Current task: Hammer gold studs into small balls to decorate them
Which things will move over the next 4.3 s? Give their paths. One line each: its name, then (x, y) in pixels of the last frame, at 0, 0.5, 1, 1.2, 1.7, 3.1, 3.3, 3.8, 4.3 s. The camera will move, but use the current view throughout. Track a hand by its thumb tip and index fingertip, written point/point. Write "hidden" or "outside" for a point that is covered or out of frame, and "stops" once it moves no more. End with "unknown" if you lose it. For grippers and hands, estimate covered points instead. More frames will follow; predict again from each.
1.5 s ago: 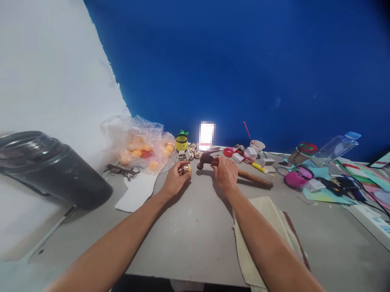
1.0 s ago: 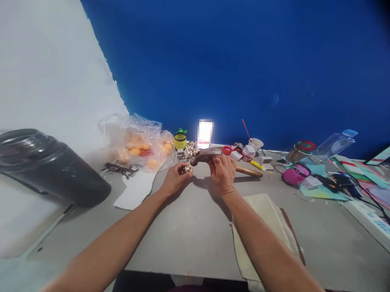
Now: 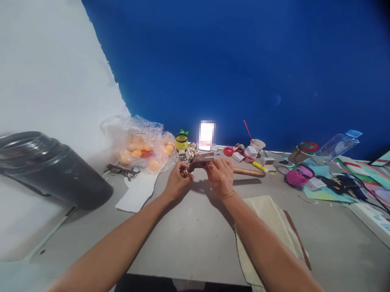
claw hammer with wooden handle: (228, 168) (229, 166) (229, 167) (235, 167) (229, 170) (242, 179) stops
left hand: (192, 177)/(187, 171) (195, 175)/(191, 167) (195, 176)/(194, 169) (195, 174)/(191, 165) (196, 175)/(193, 168) (190, 173)/(196, 166) (193, 174)/(198, 170) (185, 163)/(183, 167) (181, 157)/(182, 159)
right hand: (206, 164)/(205, 162) (209, 162)/(209, 159) (208, 163)/(207, 161) (214, 160)/(213, 156) (209, 162)/(209, 159) (212, 165)/(209, 166) (210, 167)/(207, 169) stops

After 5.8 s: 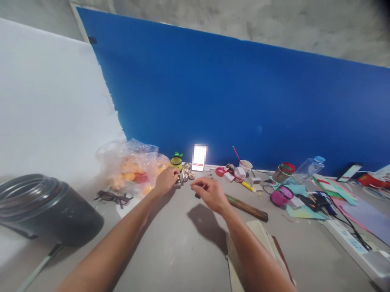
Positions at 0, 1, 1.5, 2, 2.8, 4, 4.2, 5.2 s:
gold stud: hidden (187, 188) (187, 192) (189, 193) (188, 195) (190, 192) (193, 188) (196, 185)
left hand: (177, 174)/(179, 177) (192, 193)/(187, 194) (188, 191)/(182, 197) (190, 192)/(186, 200) (190, 194)/(185, 201) (189, 195)/(188, 197) (189, 199)/(189, 197) (191, 201)/(190, 196)
right hand: (193, 186)/(191, 187) (186, 185)/(186, 188) (185, 194)/(184, 195) (190, 191)/(190, 194) (189, 195)/(186, 197) (191, 192)/(190, 192) (193, 189)/(192, 189) (196, 185)/(196, 184)

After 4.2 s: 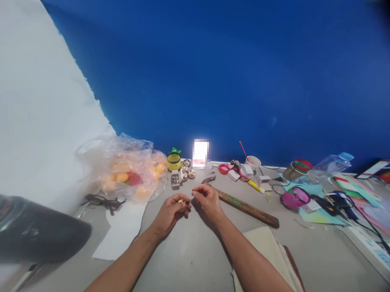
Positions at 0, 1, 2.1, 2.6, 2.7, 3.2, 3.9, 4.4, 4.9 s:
small gold-studded ball: (182, 204) (183, 203) (182, 208) (183, 209) (183, 209) (180, 199) (179, 197) (178, 195) (182, 196)
left hand: (188, 206)/(188, 203) (190, 208)/(189, 201) (190, 210)/(188, 209) (191, 211)/(189, 211) (191, 211)/(189, 212) (187, 201)/(185, 192) stops

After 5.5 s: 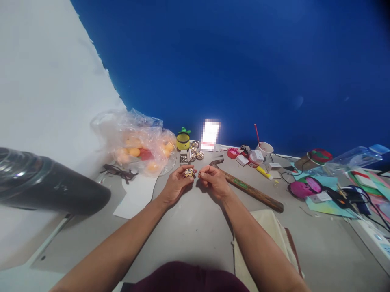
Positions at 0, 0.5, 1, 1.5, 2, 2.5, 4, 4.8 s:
gold stud: (199, 173) (199, 174) (194, 178) (196, 177) (196, 178) stops
left hand: (195, 178)/(193, 167) (195, 179)/(192, 170) (197, 180)/(193, 175) (197, 181)/(194, 172) (198, 182)/(198, 176) (196, 185)/(195, 181) (194, 181)/(192, 184) (196, 181)/(194, 181)
right hand: (200, 174)/(201, 174) (199, 174)/(200, 174) (194, 179)/(196, 178) (195, 177)/(198, 178) (195, 179)/(197, 179) (194, 181)/(196, 181) (192, 179)/(194, 182) (191, 179)/(195, 181)

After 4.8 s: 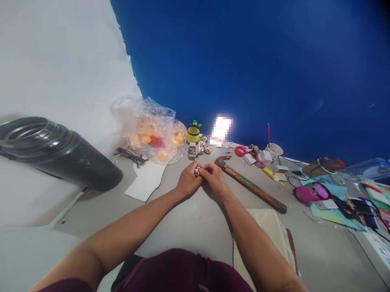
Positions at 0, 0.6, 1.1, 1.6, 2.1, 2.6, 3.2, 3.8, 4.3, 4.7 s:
claw hammer with wooden handle: (249, 184) (247, 185) (247, 183) (242, 176) (236, 173) (236, 174) (237, 171) (237, 172) (242, 176) (239, 179)
small gold-studded ball: (197, 171) (193, 164) (194, 164) (194, 164) (193, 163) (194, 165) (195, 165) (195, 165) (190, 160) (191, 165)
left hand: (202, 173)/(201, 172) (198, 166)/(200, 166) (197, 166)/(200, 166) unknown
right hand: (198, 169)/(202, 172) (220, 163)/(219, 162) (223, 168)/(224, 165) (219, 161)/(220, 156) (214, 161)/(214, 159) (218, 160)/(217, 158) (217, 160)/(215, 157) (216, 161)/(215, 159) (220, 160)/(218, 158) (215, 166)/(215, 164)

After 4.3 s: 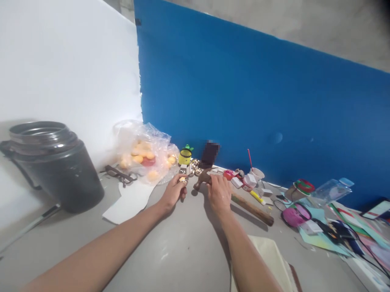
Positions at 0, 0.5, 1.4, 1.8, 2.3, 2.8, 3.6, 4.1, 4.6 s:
small gold-studded ball: (182, 180) (183, 185) hidden hidden hidden hidden (186, 193) hidden hidden
left hand: (188, 183)/(188, 178) (192, 188)/(191, 187) (184, 171)/(185, 171) (185, 174)/(184, 175) (185, 172)/(184, 174) (184, 170)/(185, 172) (196, 183)/(190, 181) (194, 185)/(191, 186) (194, 188)/(196, 187)
right hand: (211, 182)/(209, 179) (206, 190)/(206, 188) (207, 185)/(205, 185) (206, 183)/(204, 185) (205, 183)/(204, 184) (205, 183)/(204, 184) (190, 189)/(189, 186) (192, 188)/(191, 190) (195, 187)/(195, 187)

